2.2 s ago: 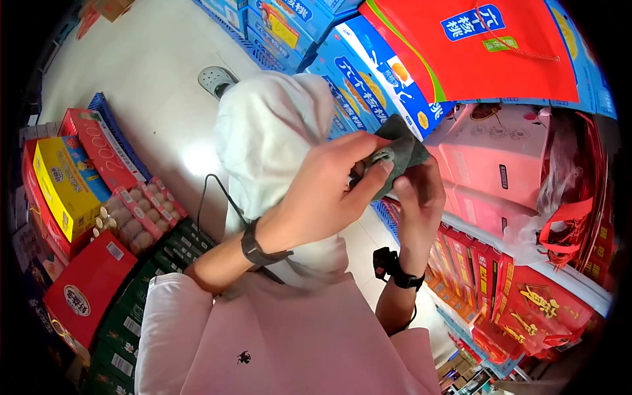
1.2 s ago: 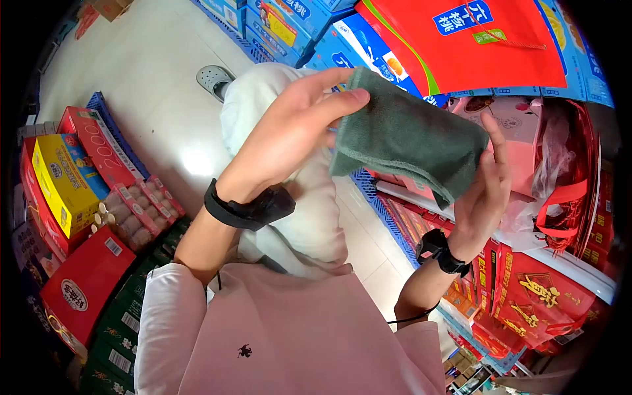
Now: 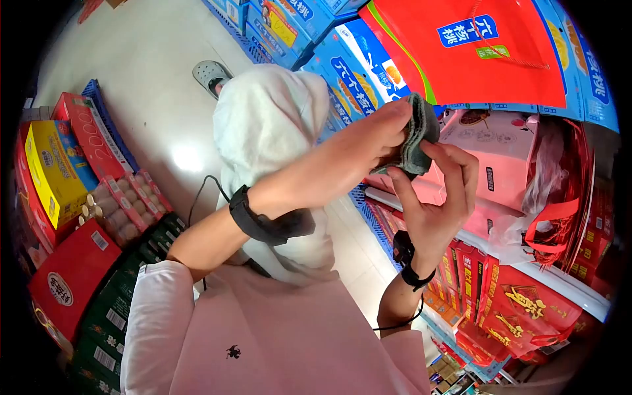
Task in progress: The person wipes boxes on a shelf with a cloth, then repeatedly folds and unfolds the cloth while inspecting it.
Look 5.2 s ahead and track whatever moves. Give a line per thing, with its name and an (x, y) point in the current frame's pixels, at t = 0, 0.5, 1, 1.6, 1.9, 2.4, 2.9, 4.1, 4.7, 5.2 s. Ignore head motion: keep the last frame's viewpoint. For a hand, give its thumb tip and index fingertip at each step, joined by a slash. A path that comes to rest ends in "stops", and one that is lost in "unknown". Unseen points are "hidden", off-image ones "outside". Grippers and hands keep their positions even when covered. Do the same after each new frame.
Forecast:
dark green cloth: (418, 136) (418, 136) (424, 165) (442, 177) (442, 188) (438, 175) (454, 297) (440, 219) (434, 172) (440, 158)
left hand: (402, 120)/(413, 106) (395, 113)/(422, 122) (389, 180)/(404, 135) (369, 157)/(379, 142) (369, 162)/(379, 151) (370, 132)/(384, 121) (473, 260)/(464, 250) (466, 194)/(502, 187) (450, 142)/(472, 133) (444, 136)/(458, 122)
right hand: (401, 168)/(425, 147) (406, 168)/(418, 159) (475, 167)/(481, 162) (526, 214)/(532, 203) (522, 214)/(525, 205) (511, 215)/(514, 206) (527, 278)/(518, 269) (496, 199)/(503, 193) (416, 218)/(447, 206) (411, 189)/(450, 172)

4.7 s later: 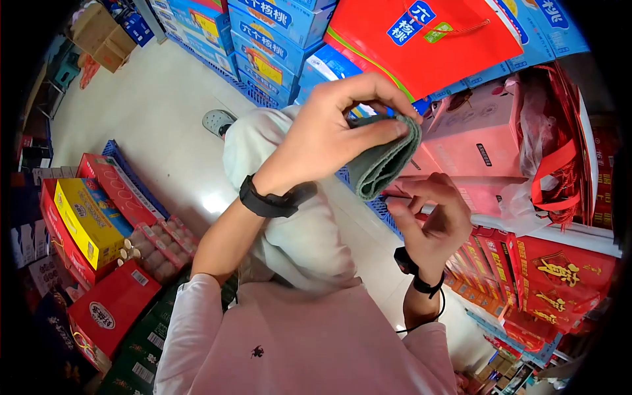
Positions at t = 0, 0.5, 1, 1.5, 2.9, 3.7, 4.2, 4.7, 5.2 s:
dark green cloth: (383, 158) (394, 146) (381, 146) (396, 161) (378, 168) (409, 177) (349, 178) (364, 195) (374, 199)
left hand: (391, 129)/(406, 114) (386, 126)/(394, 110) (373, 113)/(383, 91) (371, 111)/(389, 106) (364, 165)/(369, 155) (342, 152)/(390, 170) (306, 148)/(351, 140) (302, 160)/(342, 159) (329, 184)/(346, 173)
right hand: (385, 202)/(409, 184) (382, 180)/(411, 156) (410, 163)/(412, 155) (444, 162)/(438, 147) (413, 167)/(404, 156) (420, 198)/(430, 160) (430, 204)/(406, 182) (423, 203)/(426, 187) (426, 198)/(426, 187)

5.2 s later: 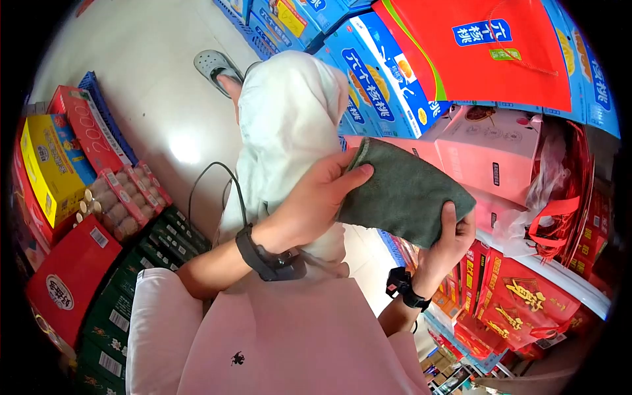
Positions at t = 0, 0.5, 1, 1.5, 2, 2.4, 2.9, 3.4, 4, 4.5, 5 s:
dark green cloth: (405, 194) (404, 192) (392, 205) (394, 208) (400, 200) (397, 218) (403, 221) (392, 210) (405, 202) (401, 179) (384, 159)
left hand: (369, 168)/(384, 159) (367, 183)/(381, 163) (355, 202)/(366, 172) (351, 208)/(353, 193) (351, 197)/(362, 176) (339, 203)/(358, 196) (362, 218)/(359, 212) (359, 213)/(368, 166) (368, 196)/(372, 169) (390, 119)/(425, 149) (390, 110)/(420, 117)
right hand: (452, 205)/(452, 194) (451, 215)/(455, 191) (442, 219)/(440, 191) (439, 222)/(443, 201) (446, 224)/(454, 205) (447, 236)/(454, 233) (449, 237)/(451, 229) (433, 237)/(440, 219) (451, 223)/(455, 205) (423, 227)/(419, 212) (414, 243)/(431, 225)

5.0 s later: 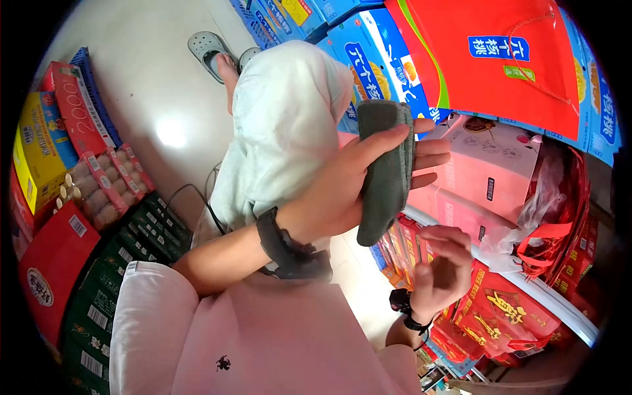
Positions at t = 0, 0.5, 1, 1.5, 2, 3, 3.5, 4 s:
dark green cloth: (386, 170) (392, 195) (393, 194) (394, 197) (387, 188) (386, 174) (390, 183) (391, 189)
left hand: (401, 118)/(430, 128) (365, 128)/(422, 133) (314, 106)/(379, 102) (372, 159)/(406, 172) (417, 166)/(434, 154) (398, 123)/(410, 109) (402, 129)/(420, 124) (405, 132)/(416, 124)
right hand: (407, 260)/(427, 243) (423, 199)/(442, 179) (421, 205)/(435, 194) (426, 192)/(447, 188) (441, 191)/(459, 159) (391, 252)/(419, 209) (397, 251)/(398, 235) (396, 254)/(401, 241)

